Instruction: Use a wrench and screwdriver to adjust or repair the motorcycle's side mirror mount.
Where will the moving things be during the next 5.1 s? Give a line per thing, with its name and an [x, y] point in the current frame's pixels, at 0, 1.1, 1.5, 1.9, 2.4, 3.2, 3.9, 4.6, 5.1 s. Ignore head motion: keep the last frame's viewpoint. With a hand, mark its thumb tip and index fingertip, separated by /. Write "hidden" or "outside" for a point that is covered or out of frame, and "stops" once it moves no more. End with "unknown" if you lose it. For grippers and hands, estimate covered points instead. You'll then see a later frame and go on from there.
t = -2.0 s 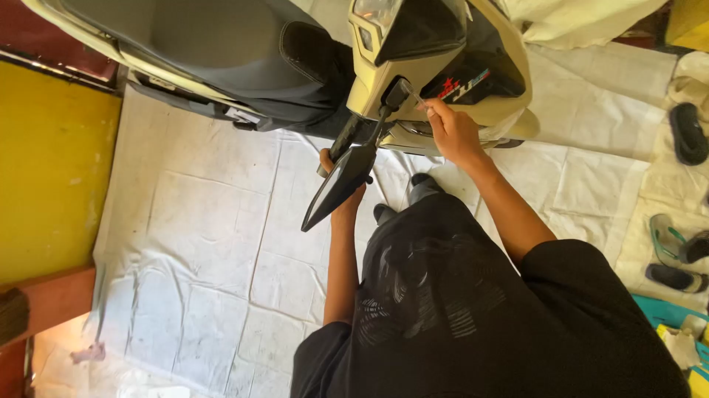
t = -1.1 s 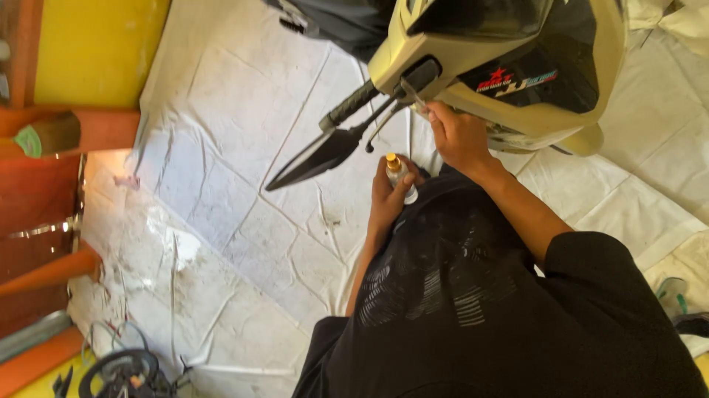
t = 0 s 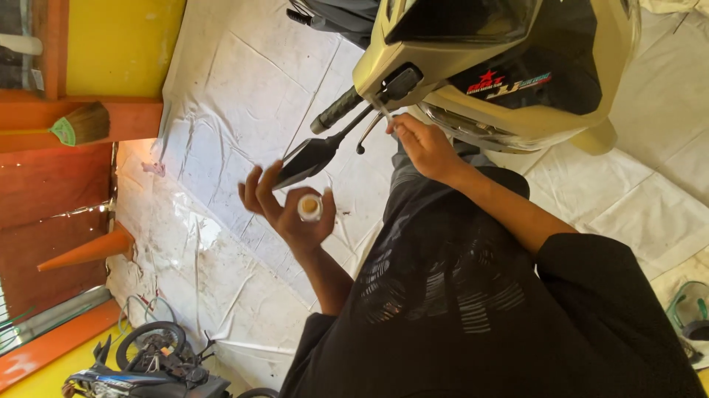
small clear spray bottle with gold nozzle: [310, 208] [323, 188] stops
small white toothbrush: [387, 114] [378, 121] [353, 140] [357, 144] [359, 134] [370, 130] [360, 140] [366, 135] [367, 132]
left hand: [334, 185]/[315, 201] [335, 176]/[324, 182] stops
right hand: [402, 131]/[388, 132] [385, 142]/[379, 148] [369, 151]/[364, 157] [368, 151]/[366, 158] [372, 145]/[370, 151] [378, 141]/[376, 148] [372, 151]/[375, 160] [379, 149]/[375, 153] [381, 145]/[378, 146]

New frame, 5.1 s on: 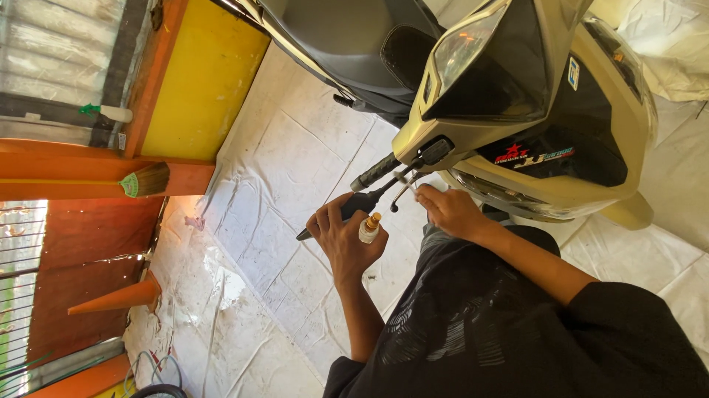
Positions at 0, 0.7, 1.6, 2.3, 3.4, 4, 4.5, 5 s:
small white toothbrush: [410, 186] [403, 193] [420, 179] [407, 192] [418, 186] [428, 179] [419, 183] [402, 196]
right hand: [422, 198]/[418, 199] [413, 204]/[413, 211] [424, 195]/[421, 206] [418, 203]/[414, 209] [426, 198]/[422, 213] [433, 194]/[432, 205] [421, 199]/[421, 216] [411, 207]/[414, 223]

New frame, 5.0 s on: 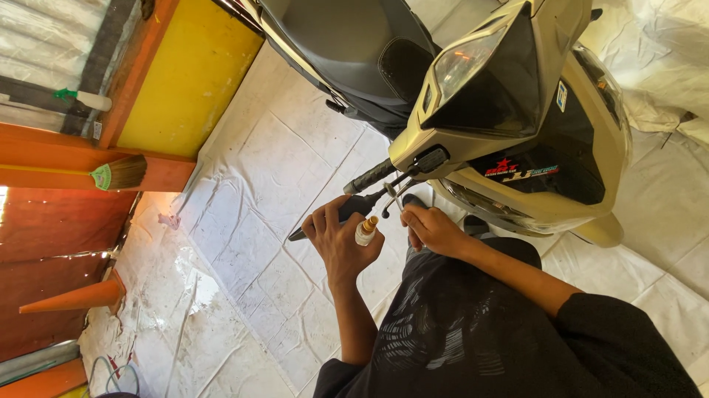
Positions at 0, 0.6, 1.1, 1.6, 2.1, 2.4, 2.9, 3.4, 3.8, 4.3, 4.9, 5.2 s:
small white toothbrush: [398, 201] [419, 186] [410, 190] [401, 196] [413, 190] [404, 196] [423, 185] [399, 196] [402, 197] [397, 194] [422, 192] [413, 202]
left hand: [375, 224]/[365, 227] [376, 222]/[364, 228] [375, 220]/[365, 226] [375, 219]/[364, 226] [376, 220]/[365, 226] [375, 218]/[364, 226] [376, 218]/[365, 226] [374, 217]/[364, 226] [375, 218]/[364, 226] [349, 386]/[361, 385] [328, 347]/[343, 347] [311, 308]/[324, 309]
right hand: [406, 213]/[408, 229] [420, 201]/[418, 218] [415, 204]/[413, 221] [410, 205]/[412, 222] [419, 203]/[419, 218] [413, 206]/[416, 222] [430, 198]/[430, 214] [410, 212]/[414, 229] [412, 209]/[416, 225] [408, 207]/[412, 220] [428, 202]/[431, 216] [426, 213]/[430, 232]

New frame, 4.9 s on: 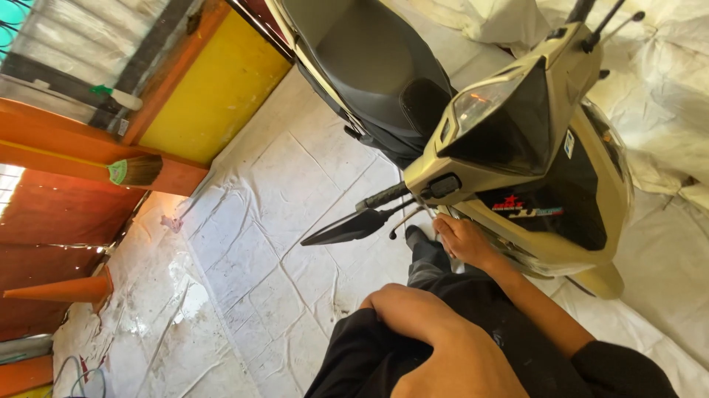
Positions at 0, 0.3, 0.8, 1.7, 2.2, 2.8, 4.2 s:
small white toothbrush: [432, 214] [423, 222] [442, 214] [429, 210] [419, 216] [434, 208] [436, 199]
left hand: [324, 345]/[338, 350] [310, 311]/[321, 314] [294, 301]/[307, 305] [326, 292]/[337, 298] [377, 259]/[364, 260] [371, 250]/[366, 247] [367, 257]/[359, 252]
right hand: [438, 225]/[439, 239] [434, 235]/[436, 255] [448, 224]/[451, 241] [436, 218]/[435, 238] [428, 226]/[428, 244] [438, 219]/[437, 238] [440, 214]/[434, 229]

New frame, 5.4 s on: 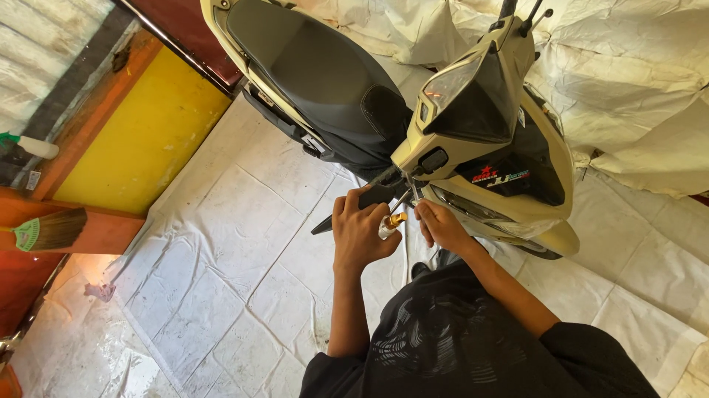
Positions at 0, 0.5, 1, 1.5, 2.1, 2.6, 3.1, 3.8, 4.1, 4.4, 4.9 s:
small white toothbrush: [415, 193] [421, 187] [424, 185] [408, 196] [409, 193] [403, 199] [421, 180] [417, 183] [410, 194] stops
right hand: [422, 205]/[418, 221] [426, 198]/[421, 214] [428, 201]/[422, 215] [411, 207]/[409, 224] [409, 203]/[407, 225] [407, 207]/[405, 227] [421, 195]/[417, 212] [422, 195]/[417, 213] [412, 205]/[408, 212] [414, 204]/[410, 215] [417, 199]/[412, 214]

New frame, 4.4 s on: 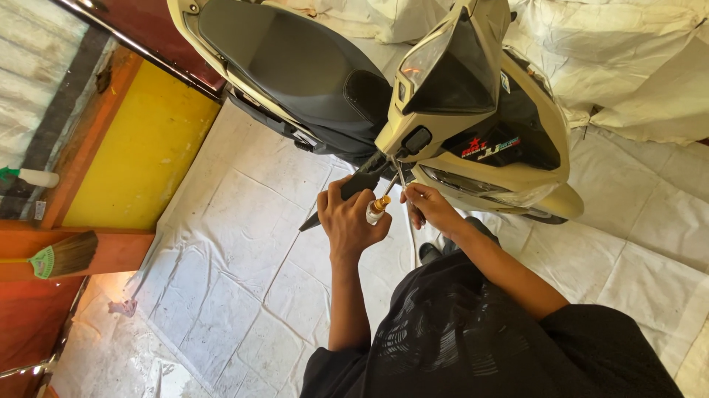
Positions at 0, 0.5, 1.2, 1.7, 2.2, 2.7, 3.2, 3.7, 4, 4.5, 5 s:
small clear spray bottle with gold nozzle: [377, 210] [376, 210] [376, 211] [378, 210] [378, 211] [378, 211] [377, 212] [372, 210] [372, 215] [369, 224] [364, 226]
small white toothbrush: [401, 177] [403, 176] [410, 165] [405, 180] [418, 166] [413, 170] [416, 172] [405, 173] [412, 172] [396, 196] [407, 189]
left hand: [380, 209]/[371, 205] [379, 211]/[372, 206] [380, 211]/[371, 206] [380, 212]/[373, 206] [380, 213]/[372, 207] [381, 213]/[373, 208] [379, 212]/[371, 205] [375, 209]/[367, 205] [380, 210]/[370, 212] [382, 217]/[372, 221] [379, 219]/[371, 223]
right hand: [408, 188]/[405, 200] [410, 184]/[408, 199] [417, 180]/[413, 196] [411, 188]/[410, 200] [425, 180]/[425, 170] [424, 184]/[417, 169] [418, 191]/[410, 177] [409, 186]/[402, 197] [416, 190]/[410, 204] [403, 208]/[405, 228] [407, 208]/[412, 223]

